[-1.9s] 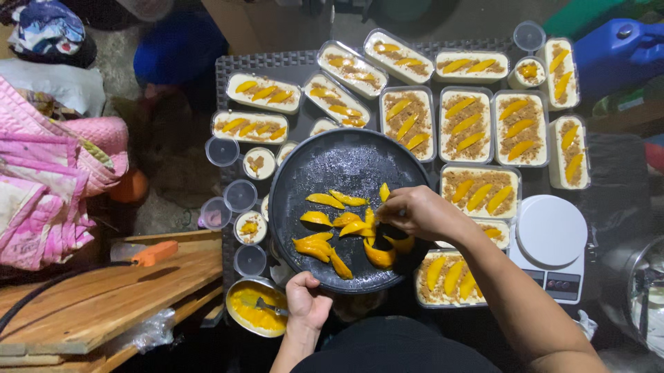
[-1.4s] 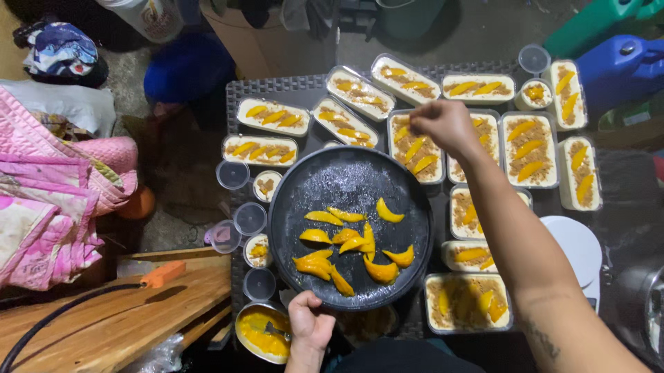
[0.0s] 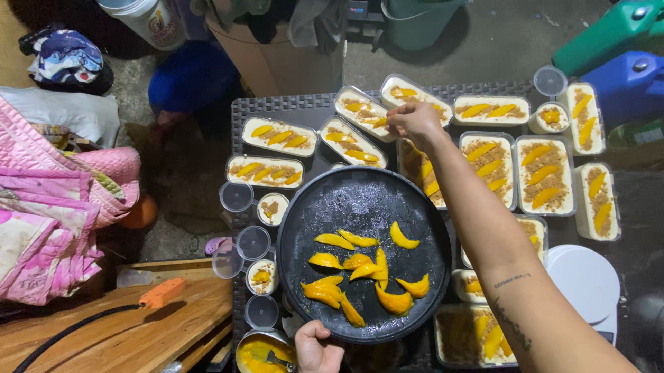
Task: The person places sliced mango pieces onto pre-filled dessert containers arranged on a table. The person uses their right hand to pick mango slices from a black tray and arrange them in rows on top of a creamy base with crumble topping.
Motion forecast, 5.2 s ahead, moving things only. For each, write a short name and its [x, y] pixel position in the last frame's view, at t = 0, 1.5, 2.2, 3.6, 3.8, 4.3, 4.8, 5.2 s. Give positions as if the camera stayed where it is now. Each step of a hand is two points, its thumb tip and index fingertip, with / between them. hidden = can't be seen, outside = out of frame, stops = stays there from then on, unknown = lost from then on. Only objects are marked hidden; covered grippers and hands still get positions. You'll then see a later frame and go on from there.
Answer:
round black tray: [364, 255] [363, 251] [395, 281] [406, 257] [401, 257] [399, 257] [399, 259] [405, 256]
small mango slice: hidden hidden [396, 319] [428, 112] [423, 112] [426, 114] stops
left hand: [324, 329]/[332, 303] [327, 326]/[332, 309] [349, 360]/[360, 335] [378, 333]/[379, 305] [374, 334]/[375, 305] [372, 334]/[373, 307] [373, 337]/[369, 307] [374, 338]/[376, 314]
right hand: [389, 121]/[389, 117] [422, 147]/[417, 144] [400, 322]/[398, 313] [429, 113]/[426, 108] [423, 112]/[421, 107] [435, 114]/[427, 105] [450, 107]/[440, 97] [504, 165]/[495, 158]

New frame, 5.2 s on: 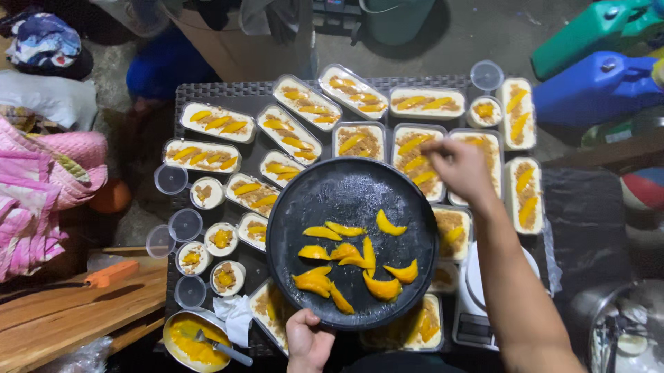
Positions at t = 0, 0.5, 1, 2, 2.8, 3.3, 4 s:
round black tray: [353, 243] [384, 254] [388, 283] [407, 269] [410, 246] [412, 246] [405, 244]
thin mango slice: hidden hidden hidden [427, 309] [452, 105] [460, 113] [460, 113]
left hand: [314, 318]/[321, 297] [327, 320]/[340, 302] [320, 347]/[332, 333] [349, 324]/[364, 309] [377, 317]/[383, 289] [380, 316]/[383, 285] [375, 315]/[377, 287]
right hand: [432, 155]/[426, 149] [407, 282]/[405, 269] [378, 343]/[392, 329] [426, 300]/[417, 288] [445, 112]/[444, 105] [458, 107]/[455, 103] [427, 131]/[427, 127]

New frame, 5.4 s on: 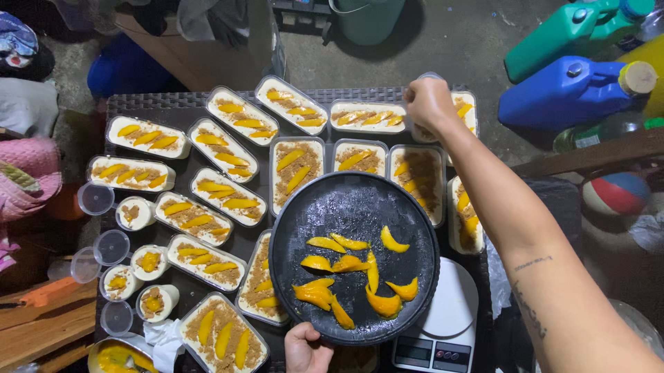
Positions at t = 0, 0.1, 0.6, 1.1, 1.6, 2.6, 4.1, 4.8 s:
round black tray: [354, 259] [354, 258] [371, 259] [354, 312] [366, 315] [384, 299] [381, 314] [379, 279]
short mango slice: hidden hidden hidden hidden hidden hidden [346, 315] [494, 238]
left hand: [315, 333]/[324, 301] [314, 333]/[323, 302] [317, 327]/[328, 315] [289, 363]/[305, 348] [299, 362]/[317, 334] [311, 352]/[329, 332] [316, 360]/[325, 346] [323, 332]/[338, 314]
right hand: [410, 103]/[407, 98] [421, 100]/[416, 96] [384, 295]/[381, 275] [338, 344]/[337, 331] [351, 329]/[353, 322] [391, 307]/[390, 296] [344, 328]/[349, 324] [493, 235]/[495, 228]

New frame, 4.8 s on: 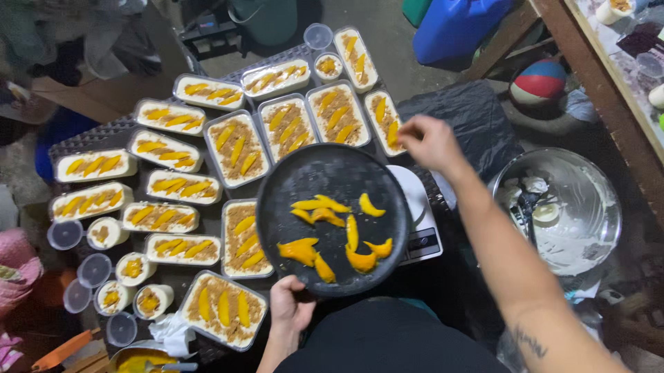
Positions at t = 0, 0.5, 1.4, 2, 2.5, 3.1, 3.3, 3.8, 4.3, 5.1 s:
round black tray: [333, 220] [314, 206] [316, 207] [319, 205] [339, 195] [340, 210] [339, 216] [339, 222] [352, 180] [347, 173]
short mango slice: [399, 138] [399, 118] [390, 123] stops
thin mango slice: hidden hidden hidden hidden hidden hidden hidden [325, 224] [342, 182] [375, 49]
left hand: [300, 282]/[309, 263] [296, 276]/[301, 259] [299, 276]/[303, 259] [300, 272]/[302, 257] [313, 271]/[316, 256] [311, 283]/[308, 282] [307, 292]/[312, 283] [307, 290]/[312, 282] [325, 253]/[324, 228] [320, 235]/[322, 225]
right hand: [400, 137]/[401, 132] [404, 114]/[400, 110] [394, 117]/[391, 110] [398, 111]/[400, 107] [350, 200]/[346, 187] [329, 227]/[327, 223] [329, 231]/[330, 223] [333, 227]/[338, 223] [346, 186]/[351, 177] [382, 48]/[376, 43]

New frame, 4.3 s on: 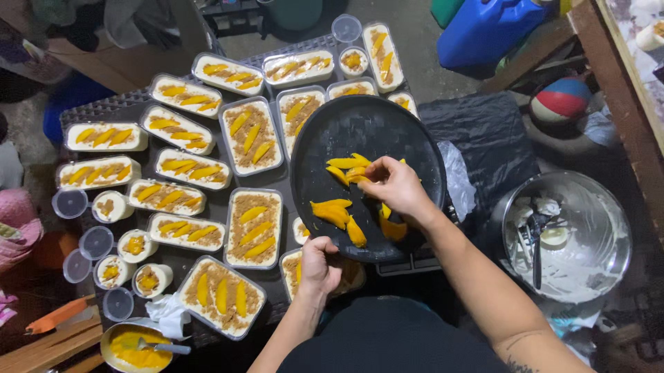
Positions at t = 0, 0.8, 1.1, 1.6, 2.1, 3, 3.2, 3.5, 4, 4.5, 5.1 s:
round black tray: [368, 178] [362, 170] [355, 176] [354, 181] [356, 180] [356, 178] [355, 179] [345, 180] [342, 183] [339, 187] [329, 214]
thin mango slice: [358, 179] [407, 48] [390, 36] [384, 45] [386, 51] [389, 44] stops
left hand: [333, 247]/[334, 223] [328, 229]/[331, 219] [327, 236]/[334, 215] [327, 239]/[335, 219] [327, 238]/[334, 217] [328, 235]/[333, 215] [328, 237]/[331, 216] [321, 242]/[325, 223] [320, 246]/[323, 222] [320, 251]/[322, 230] [296, 290]/[298, 281]
right hand: [362, 183]/[368, 175] [414, 48]/[409, 41] [395, 45]/[389, 39] [391, 52]/[393, 42] [398, 45]/[393, 38] [397, 43]/[390, 41] [399, 41]/[388, 38] [403, 50]/[391, 49] [405, 64]/[393, 64] [411, 56]/[397, 50] [315, 225]/[309, 213]

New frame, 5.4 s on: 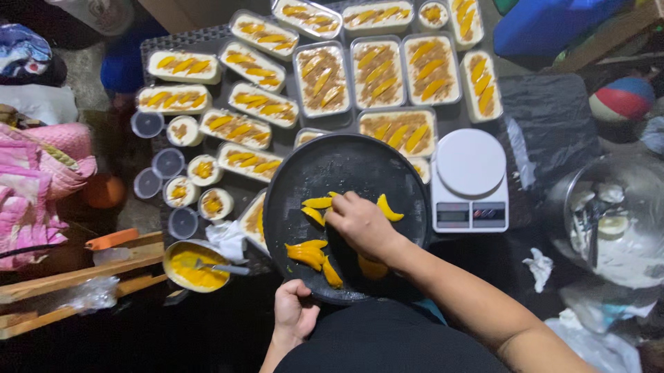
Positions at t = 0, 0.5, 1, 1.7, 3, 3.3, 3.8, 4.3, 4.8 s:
round black tray: [348, 219] [313, 237] [307, 238] [252, 229] [259, 218] [275, 216] [283, 217] stops
small mango slice: [351, 186] [320, 219] [289, 252] [441, 169] [385, 155] stops
left hand: [306, 288]/[306, 279] [273, 309]/[269, 308] [271, 311]/[273, 303] [233, 309]/[238, 277] [248, 298]/[245, 265] [259, 297]/[259, 265] [264, 294]/[266, 266] stops
right hand: [337, 224]/[332, 217] [297, 249]/[296, 242] [289, 259]/[292, 252] [440, 169]/[448, 164] [392, 154]/[392, 148] [379, 150]/[380, 143] [381, 145]/[385, 139] [389, 143]/[390, 139] [404, 157]/[393, 152]

